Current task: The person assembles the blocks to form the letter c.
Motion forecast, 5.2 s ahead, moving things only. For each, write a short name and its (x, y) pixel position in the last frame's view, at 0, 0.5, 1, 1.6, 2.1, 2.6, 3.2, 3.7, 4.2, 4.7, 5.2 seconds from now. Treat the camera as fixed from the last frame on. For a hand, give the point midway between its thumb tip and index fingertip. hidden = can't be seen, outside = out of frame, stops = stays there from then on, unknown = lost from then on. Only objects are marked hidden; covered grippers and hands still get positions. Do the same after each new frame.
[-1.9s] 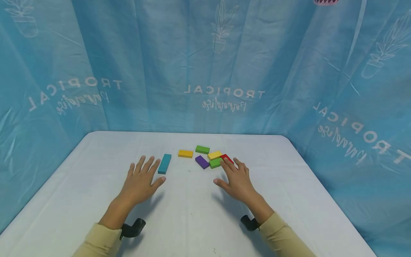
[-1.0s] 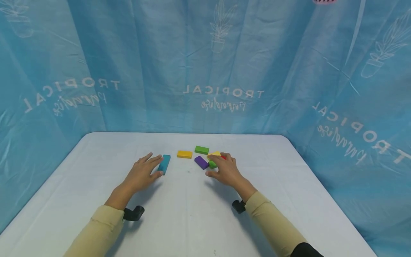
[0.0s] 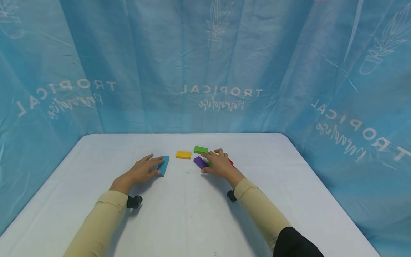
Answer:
teal block: (164, 166) (163, 166) (164, 166) (165, 169) (166, 179) (171, 188) (173, 193) stops
left hand: (158, 165) (158, 165) (158, 165) (159, 167) (161, 177) (165, 188) (168, 192) (168, 193) unknown

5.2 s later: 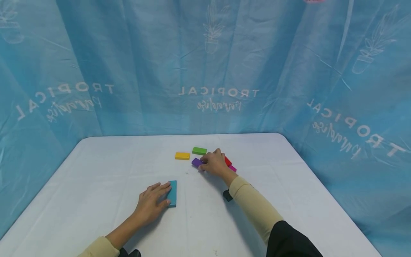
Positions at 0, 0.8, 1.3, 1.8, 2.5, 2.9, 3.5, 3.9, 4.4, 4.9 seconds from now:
purple block: (198, 163) (197, 168) (196, 183) (192, 199) (183, 211) (182, 213) stops
right hand: (195, 164) (195, 168) (193, 183) (189, 199) (180, 212) (179, 213) (177, 215) (176, 215) (175, 213) (178, 190)

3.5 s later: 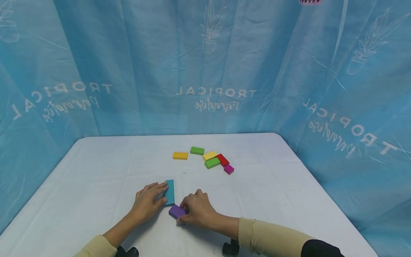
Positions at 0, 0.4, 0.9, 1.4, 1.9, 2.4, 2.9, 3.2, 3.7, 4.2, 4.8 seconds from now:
right hand: (175, 214) (174, 214) (174, 213) (176, 189) (188, 167) (188, 158) (180, 153) (178, 153) (180, 155) stops

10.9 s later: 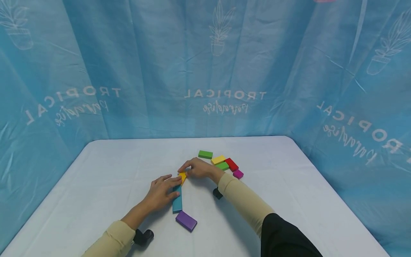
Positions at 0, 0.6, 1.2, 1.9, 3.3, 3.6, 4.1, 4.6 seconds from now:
right hand: (179, 172) (180, 167) (208, 155) (215, 165) (218, 166) (218, 166) (217, 166) (213, 164)

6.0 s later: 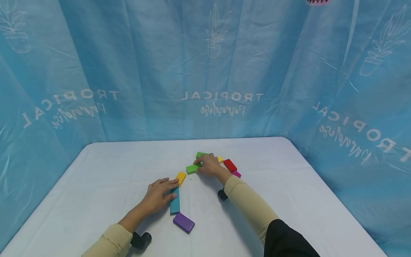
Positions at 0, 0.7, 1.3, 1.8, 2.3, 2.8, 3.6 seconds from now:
left hand: (174, 188) (174, 189) (174, 188) (175, 183) (181, 177) stops

